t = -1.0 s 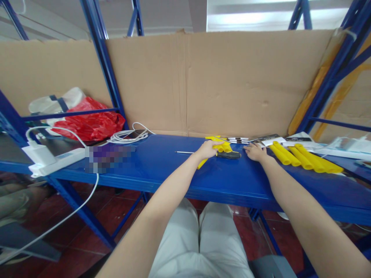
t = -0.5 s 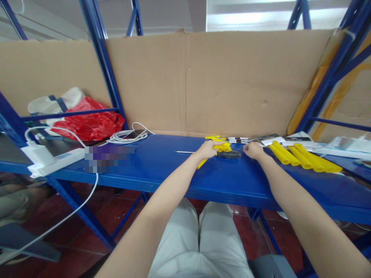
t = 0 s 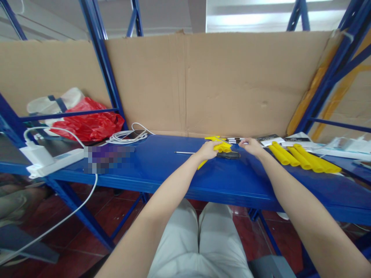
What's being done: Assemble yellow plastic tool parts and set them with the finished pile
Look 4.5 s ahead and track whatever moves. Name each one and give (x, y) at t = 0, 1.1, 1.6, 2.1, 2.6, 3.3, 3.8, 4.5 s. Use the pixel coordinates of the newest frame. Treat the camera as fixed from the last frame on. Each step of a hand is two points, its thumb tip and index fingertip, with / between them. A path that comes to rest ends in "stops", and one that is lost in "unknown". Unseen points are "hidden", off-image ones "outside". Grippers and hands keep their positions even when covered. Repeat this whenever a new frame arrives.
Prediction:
yellow T-shaped plastic scraper handle: (205, 160) (218, 140) (218, 140) (218, 137) (219, 137) (217, 139) (210, 149) (214, 152)
thin metal scraper blade: (243, 143) (223, 137) (222, 137) (224, 133) (225, 133) (223, 134) hidden hidden
left hand: (217, 152)/(224, 143) (215, 150)/(224, 142) (215, 150)/(224, 144) (214, 147)/(224, 139) (213, 148)/(224, 138) (212, 151)/(224, 140) (215, 147)/(214, 131) (221, 151)/(221, 136)
right hand: (239, 144)/(238, 147) (224, 144)/(226, 146) (224, 144)/(225, 146) (224, 139)/(226, 139) (222, 137)/(228, 143) (224, 137)/(228, 143) (250, 149)/(246, 145) (247, 150)/(242, 147)

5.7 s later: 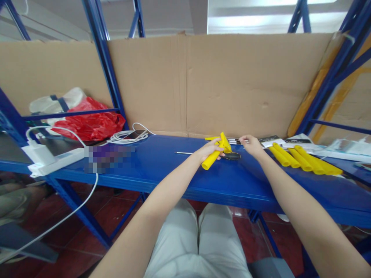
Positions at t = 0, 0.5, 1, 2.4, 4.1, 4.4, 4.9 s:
yellow T-shaped plastic scraper handle: (216, 153) (216, 154) (216, 157) (204, 152) (202, 154) stops
black and yellow screwdriver: (224, 156) (224, 156) (224, 156) (218, 154) (246, 134) (258, 136) (256, 131)
left hand: (224, 150)/(224, 139) (225, 151)/(226, 139) (225, 154)/(226, 141) (207, 145)/(206, 137) (205, 147)/(207, 142) (205, 148)/(206, 141) (209, 149)/(208, 140)
right hand: (240, 139)/(237, 141) (226, 137)/(228, 139) (224, 140)/(226, 141) (229, 161)/(232, 157) (259, 119)/(263, 124) (276, 123)/(279, 125) (275, 121)/(277, 125)

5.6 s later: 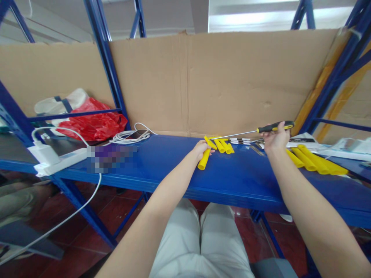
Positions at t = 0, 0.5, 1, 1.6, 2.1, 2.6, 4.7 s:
black and yellow screwdriver: (259, 130) (259, 131) (257, 129) (254, 131) stops
right hand: (280, 120)/(282, 123) (279, 119)/(282, 124) (283, 123)/(275, 123) (277, 123)/(280, 125) (284, 122)/(278, 128) (281, 121)/(278, 128) (281, 116)/(282, 129)

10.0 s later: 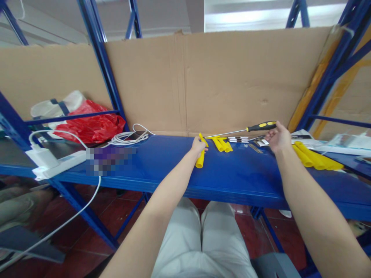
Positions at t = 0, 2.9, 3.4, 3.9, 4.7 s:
black and yellow screwdriver: (248, 129) hidden (252, 138) (239, 146) (235, 154)

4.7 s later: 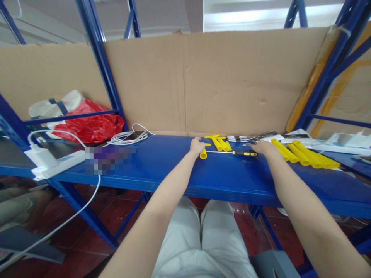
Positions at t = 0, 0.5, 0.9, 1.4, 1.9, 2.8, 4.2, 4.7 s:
yellow T-shaped plastic scraper handle: (203, 151) (204, 151) (204, 151) (204, 151) (204, 151) (204, 151) (201, 152) (197, 146)
black and white packaging card: hidden hidden (233, 139) (234, 139) (229, 137) (218, 132) (213, 128) (214, 127)
left hand: (201, 146)/(201, 139) (199, 141)/(200, 135) (199, 142)/(198, 135) (199, 141)/(199, 135) (198, 140)/(199, 134) (210, 131)/(212, 136) (206, 148)/(203, 142) (198, 136)/(196, 136)
right hand: (248, 144)/(255, 146) (239, 140)/(243, 137) (233, 138)/(237, 136) (239, 139)/(242, 136) unknown

